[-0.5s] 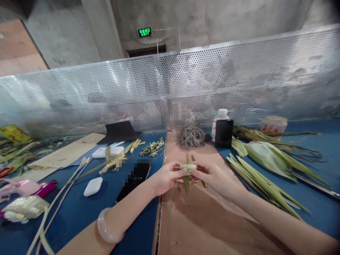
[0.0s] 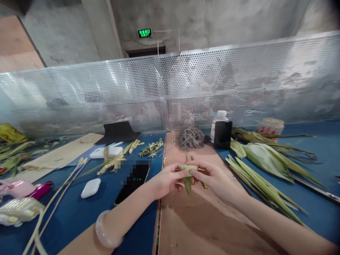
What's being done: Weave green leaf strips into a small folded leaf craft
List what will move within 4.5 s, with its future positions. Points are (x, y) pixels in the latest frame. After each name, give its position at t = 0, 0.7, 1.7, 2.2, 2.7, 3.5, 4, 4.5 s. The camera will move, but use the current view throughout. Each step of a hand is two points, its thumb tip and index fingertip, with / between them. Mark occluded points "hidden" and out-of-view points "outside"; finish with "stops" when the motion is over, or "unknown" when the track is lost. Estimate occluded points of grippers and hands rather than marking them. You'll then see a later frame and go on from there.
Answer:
wide green husk leaf: (188, 175) (187, 175) (188, 172) (190, 170) (187, 172) (192, 168) (191, 171) (196, 172)
left hand: (189, 170)/(190, 171) (189, 171)/(190, 171) (189, 170)/(182, 171) (190, 171)/(183, 169) (185, 164)/(185, 165) (189, 171)/(184, 166) (185, 172)/(183, 170) (189, 168)/(191, 166)
right hand: (190, 171)/(184, 166) (190, 171)/(184, 164) (191, 171)/(184, 165) (193, 169)/(190, 167) (194, 169)/(189, 167) (194, 172)/(190, 163) (193, 175)/(189, 165) (198, 162)/(192, 171)

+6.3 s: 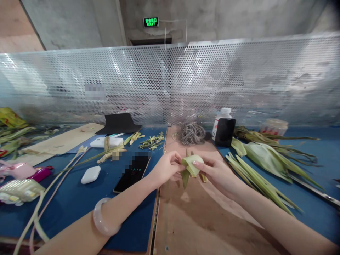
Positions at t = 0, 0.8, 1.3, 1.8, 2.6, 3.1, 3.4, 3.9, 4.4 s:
wide green husk leaf: (192, 166) (192, 167) (192, 169) (192, 169) (190, 168) (190, 169) (190, 171) (190, 171) (196, 176)
left hand: (189, 166)/(181, 164) (188, 163)/(188, 161) (186, 162)/(182, 163) (188, 165)/(182, 163) (182, 161)/(183, 162) (182, 160)/(183, 159) (185, 162)/(181, 160) (187, 162)/(185, 164) (195, 174)/(192, 173)
right hand: (194, 162)/(189, 162) (194, 167)/(187, 165) (194, 165)/(188, 166) (193, 165)/(185, 163) (192, 165)/(185, 165) (192, 167)/(186, 162) (195, 161)/(189, 155) (193, 172)/(189, 154) (205, 153)/(201, 165)

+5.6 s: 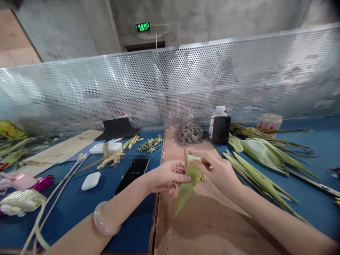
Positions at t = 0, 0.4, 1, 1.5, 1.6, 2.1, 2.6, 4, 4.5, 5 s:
wide green husk leaf: (190, 178) (185, 172) (189, 166) (187, 168) (187, 167) (187, 164) (187, 166) (211, 136) (237, 124) (234, 132)
left hand: (191, 179)/(192, 173) (188, 168)/(190, 165) (187, 168)/(184, 166) (184, 164)/(188, 165) (182, 161)/(188, 165) (186, 162)/(184, 161) (185, 162)/(185, 159) (188, 163)/(188, 157) (186, 162)/(185, 156) (189, 167)/(186, 158)
right hand: (195, 162)/(193, 159) (192, 164)/(186, 161) (195, 165)/(187, 156) (197, 164)/(187, 162) (195, 165)/(187, 164) (190, 166)/(185, 159) (192, 165)/(188, 164) (212, 141)/(210, 133) (233, 125)/(235, 123) (234, 131)/(236, 128)

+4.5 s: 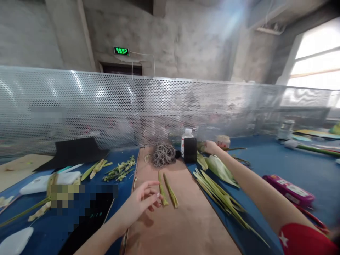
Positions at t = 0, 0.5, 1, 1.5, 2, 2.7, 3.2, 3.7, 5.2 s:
wide green husk leaf: (203, 146) (202, 152) (206, 155) stops
narrow folded leaf strip: (162, 190) (162, 190) (162, 190) (162, 190) (160, 200) (153, 189) (153, 196) (143, 192) (141, 189)
narrow folded leaf strip: (171, 191) (171, 191) (171, 191) (171, 191) (168, 199) (156, 198) (154, 196) (149, 195) (145, 191)
left hand: (160, 193)/(160, 184) (163, 198)/(161, 185) (160, 193)/(156, 179) (147, 184)/(146, 174) (154, 189)/(153, 185) (148, 190)/(144, 181) (143, 178)/(142, 173) (148, 183)/(154, 177) (142, 179)/(146, 183)
right hand: (201, 147)/(202, 144) (202, 151)/(204, 148) (205, 145)/(207, 146) (175, 180)/(172, 171) (171, 193)/(166, 180) (156, 195)/(156, 195) (147, 193)/(142, 187) (149, 188)/(142, 186) (142, 204)/(139, 190)

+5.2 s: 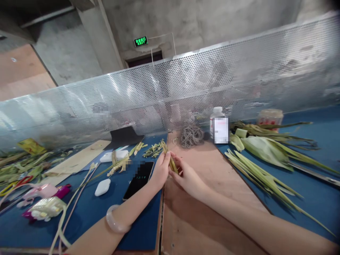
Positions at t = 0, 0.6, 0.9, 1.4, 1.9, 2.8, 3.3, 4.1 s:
narrow folded leaf strip: (170, 161) (170, 168) (171, 169) (171, 168) (170, 168) (171, 162) (173, 167) (173, 170)
narrow folded leaf strip: (173, 161) (173, 166) (173, 166) (173, 164) (179, 150) (176, 158) stops
left hand: (170, 153)/(174, 156) (167, 150)/(172, 152) (166, 151)/(171, 152) (168, 152)/(172, 153) (168, 155)/(168, 153) (173, 156)/(174, 151) (177, 159)/(176, 150) (174, 155)/(173, 151)
right hand: (172, 171)/(169, 161) (181, 173)/(175, 171) (180, 173)/(176, 172) (175, 168)/(177, 170) (182, 159)/(179, 163) (177, 168)/(178, 168) stops

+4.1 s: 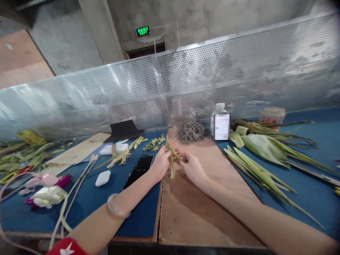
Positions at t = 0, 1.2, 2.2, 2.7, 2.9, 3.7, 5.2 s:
narrow folded leaf strip: (175, 153) (177, 165) (175, 167) (176, 167) (176, 161) (173, 163) (170, 162)
pale green leaf strip: hidden (233, 156) (174, 150) (174, 152) (175, 153) (176, 158) (170, 158)
left hand: (173, 150)/(173, 146) (177, 152)/(177, 149) (177, 151)/(179, 152) (178, 151)/(180, 153) (180, 154)/(182, 155) (172, 157)/(182, 148) (178, 155)/(173, 169)
right hand: (178, 161)/(177, 160) (227, 164)/(224, 164) (186, 166)/(177, 163) (179, 167)/(178, 163) (176, 170)/(177, 161) (178, 166)/(177, 170) (170, 183)/(172, 181)

